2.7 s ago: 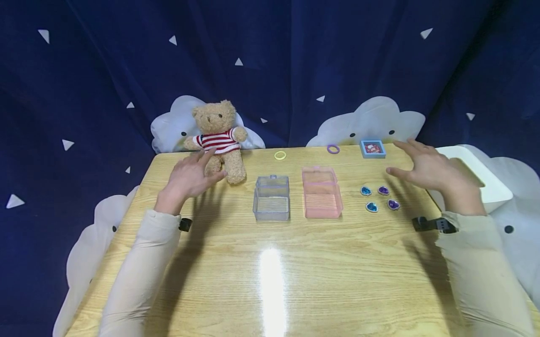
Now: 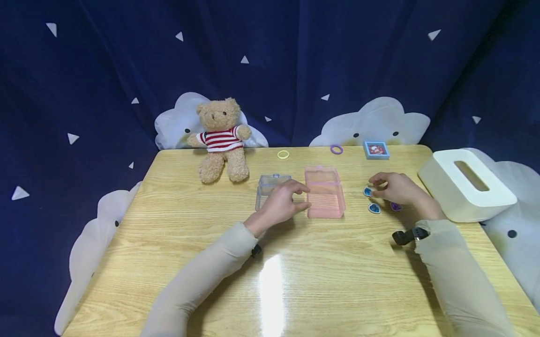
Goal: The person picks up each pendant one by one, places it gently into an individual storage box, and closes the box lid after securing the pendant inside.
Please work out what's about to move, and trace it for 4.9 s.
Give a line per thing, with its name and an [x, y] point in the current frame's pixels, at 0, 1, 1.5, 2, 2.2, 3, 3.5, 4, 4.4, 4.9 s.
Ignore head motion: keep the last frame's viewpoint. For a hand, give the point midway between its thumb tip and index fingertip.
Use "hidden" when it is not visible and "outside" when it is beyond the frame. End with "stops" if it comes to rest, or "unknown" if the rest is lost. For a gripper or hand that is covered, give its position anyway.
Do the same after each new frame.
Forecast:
blue heart pendant: [368, 192] [368, 192] [368, 193] [367, 192] [368, 192] [357, 185] [342, 186] [330, 196] [328, 199] [328, 202]
right hand: [372, 187] [368, 192] [368, 192] [368, 193] [368, 193] [359, 185] [343, 187] [332, 198] [330, 202] [331, 205]

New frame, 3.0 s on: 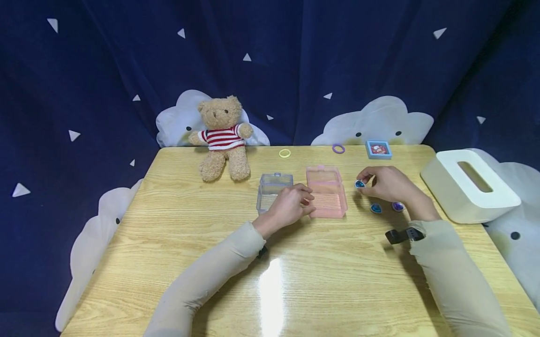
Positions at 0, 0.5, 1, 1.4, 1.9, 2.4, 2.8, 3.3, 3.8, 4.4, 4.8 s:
blue heart pendant: [359, 184] [344, 186] [332, 196] [330, 199] [330, 202] stops
right hand: [361, 185] [345, 187] [333, 198] [331, 202] [332, 205] [334, 205] [333, 204] [339, 191] [359, 187] [373, 202] [375, 208]

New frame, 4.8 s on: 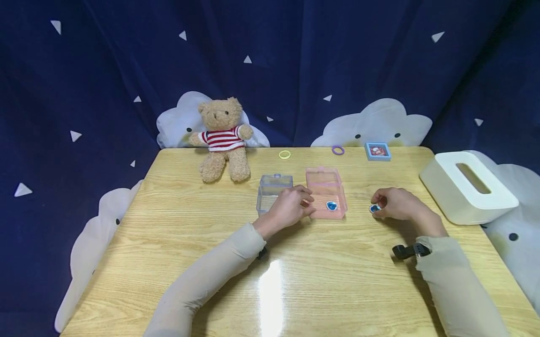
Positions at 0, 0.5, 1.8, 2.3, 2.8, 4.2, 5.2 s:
blue heart pendant: [375, 208] [372, 206] [332, 195] [328, 200] [327, 202] [320, 203] [320, 203]
left hand: [316, 205] [316, 206] [316, 206] [316, 206] [316, 206] [313, 201] [276, 192]
right hand: [374, 209] [373, 207] [332, 196] [330, 202] [330, 204] [337, 191] [365, 180]

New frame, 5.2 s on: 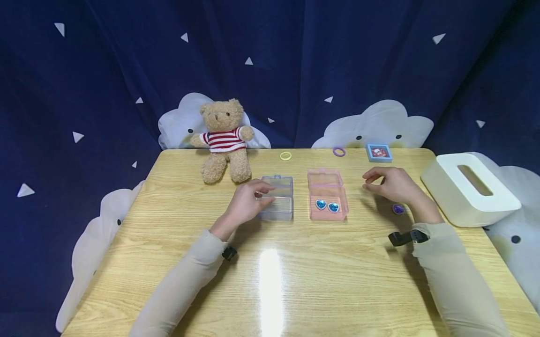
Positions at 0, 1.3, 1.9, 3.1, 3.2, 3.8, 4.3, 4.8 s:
purple heart pendant: hidden [388, 193] [387, 193] [352, 181] [345, 182] [309, 189] [291, 195] [284, 200]
left hand: [277, 194] [267, 203] stops
right hand: [366, 182] [389, 193] [387, 193] [352, 183] [346, 184] [312, 189] [291, 197] [285, 202]

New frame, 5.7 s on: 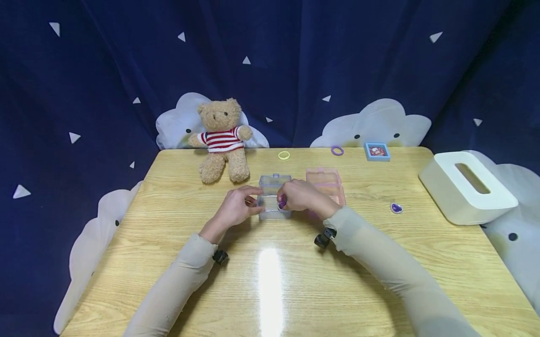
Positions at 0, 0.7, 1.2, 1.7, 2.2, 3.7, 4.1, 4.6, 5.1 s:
purple heart pendant: [396, 208] [396, 208] [396, 208] [396, 208] hidden [395, 207] [395, 206] [393, 202] [377, 192]
right hand: [285, 207] [283, 206] [287, 196] [312, 185] [347, 181] [393, 208] [393, 207] [391, 204] [376, 194]

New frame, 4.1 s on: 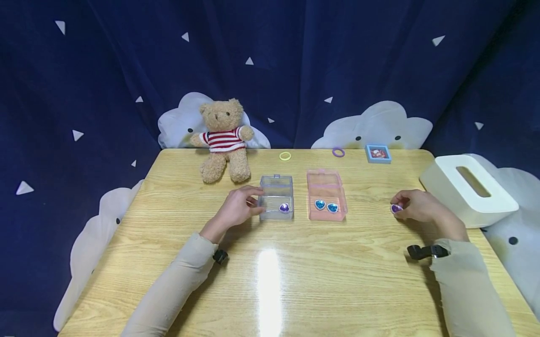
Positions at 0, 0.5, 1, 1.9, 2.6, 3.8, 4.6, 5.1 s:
purple heart pendant: [396, 208] [393, 204] [378, 194] [325, 187] [288, 194] [281, 203] [273, 204] [273, 204]
right hand: [394, 209] [392, 206] [377, 196] [325, 190] [289, 196] [283, 206] [283, 202] [288, 190]

